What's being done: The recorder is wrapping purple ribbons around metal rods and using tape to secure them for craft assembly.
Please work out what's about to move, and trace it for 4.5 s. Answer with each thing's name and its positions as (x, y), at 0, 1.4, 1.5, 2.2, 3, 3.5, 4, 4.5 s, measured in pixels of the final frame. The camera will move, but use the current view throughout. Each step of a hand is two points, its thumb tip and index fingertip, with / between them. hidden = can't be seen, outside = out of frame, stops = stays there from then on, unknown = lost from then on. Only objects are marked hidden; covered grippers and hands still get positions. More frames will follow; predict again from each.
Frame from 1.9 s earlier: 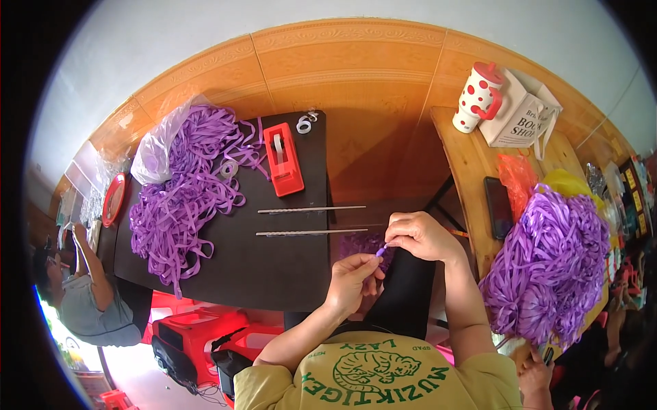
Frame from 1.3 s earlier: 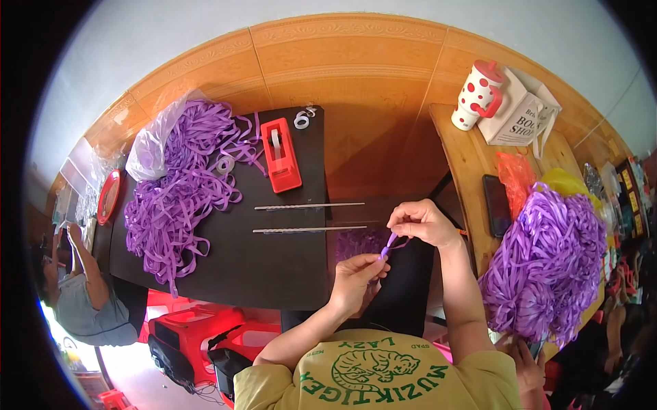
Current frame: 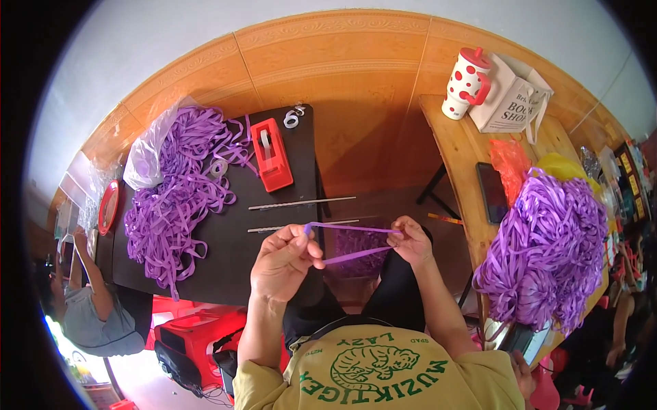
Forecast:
purple ribbon loop: (354, 254) (372, 224) (371, 225) (378, 251) (381, 266) (375, 264) (378, 252) (375, 250)
left hand: (299, 235)/(310, 234) (372, 234)/(376, 233) (372, 236)/(376, 235) (369, 248)/(379, 255) (372, 265)/(377, 270) (369, 269)/(371, 269) (369, 260)/(374, 262) (369, 258)/(376, 262)
right hand: (407, 225)/(399, 224) (382, 212)/(372, 205) (383, 215)/(371, 208) (383, 251)/(382, 247) (383, 265)/(383, 259) (380, 268)/(383, 263) (390, 245)/(386, 241) (381, 249)/(375, 239)

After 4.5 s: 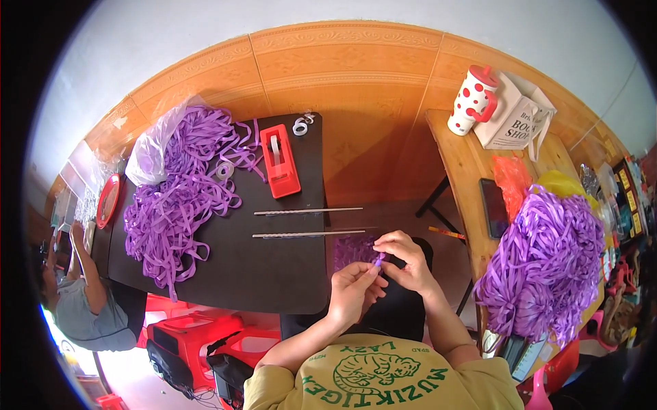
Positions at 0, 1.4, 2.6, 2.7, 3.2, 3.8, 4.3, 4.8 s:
purple ribbon loop: (379, 260) (354, 224) (354, 243) (355, 242) (356, 247) (356, 262) stops
left hand: (373, 268)/(380, 272) (354, 241)/(354, 236) (357, 281)/(354, 278) (357, 282)/(353, 279) (359, 264)/(356, 262) (352, 233)/(352, 228) (356, 239)/(363, 236) (357, 250)/(366, 250)
right hand: (384, 260)/(380, 250) (353, 247)/(352, 249) (358, 279)/(355, 278) (359, 279)/(356, 277) (358, 295)/(359, 294) (356, 317)/(357, 317) (358, 312)/(357, 311) (368, 309)/(365, 309)

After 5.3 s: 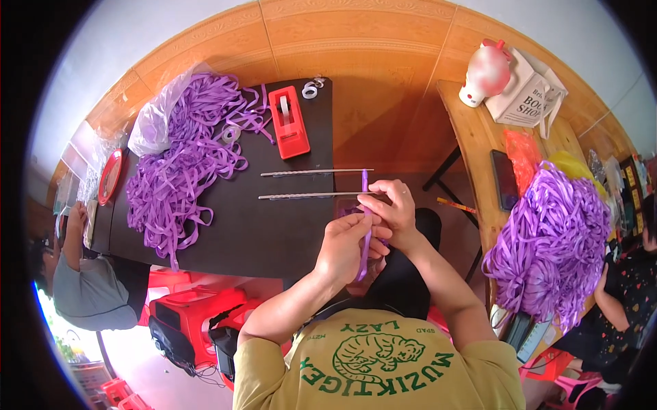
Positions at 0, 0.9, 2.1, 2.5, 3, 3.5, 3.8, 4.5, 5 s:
purple ribbon loop: (365, 231) (354, 166) (363, 196) (363, 212) (364, 208) (367, 211) (365, 182) stops
left hand: (366, 216)/(379, 221) (390, 259)/(396, 254) (364, 207)/(369, 203) (365, 229)/(371, 227) (363, 249)/(372, 250) (366, 263)/(376, 259) (368, 235)/(371, 228) (362, 181)/(355, 162) (364, 198)/(368, 193)
right hand: (367, 212)/(366, 196) (365, 149)/(363, 153) (366, 234)/(365, 237) (384, 238)/(384, 229) (371, 229)/(366, 220) (371, 233)/(366, 223) (377, 180)/(374, 178) (362, 166)/(362, 170) (369, 201)/(364, 203)

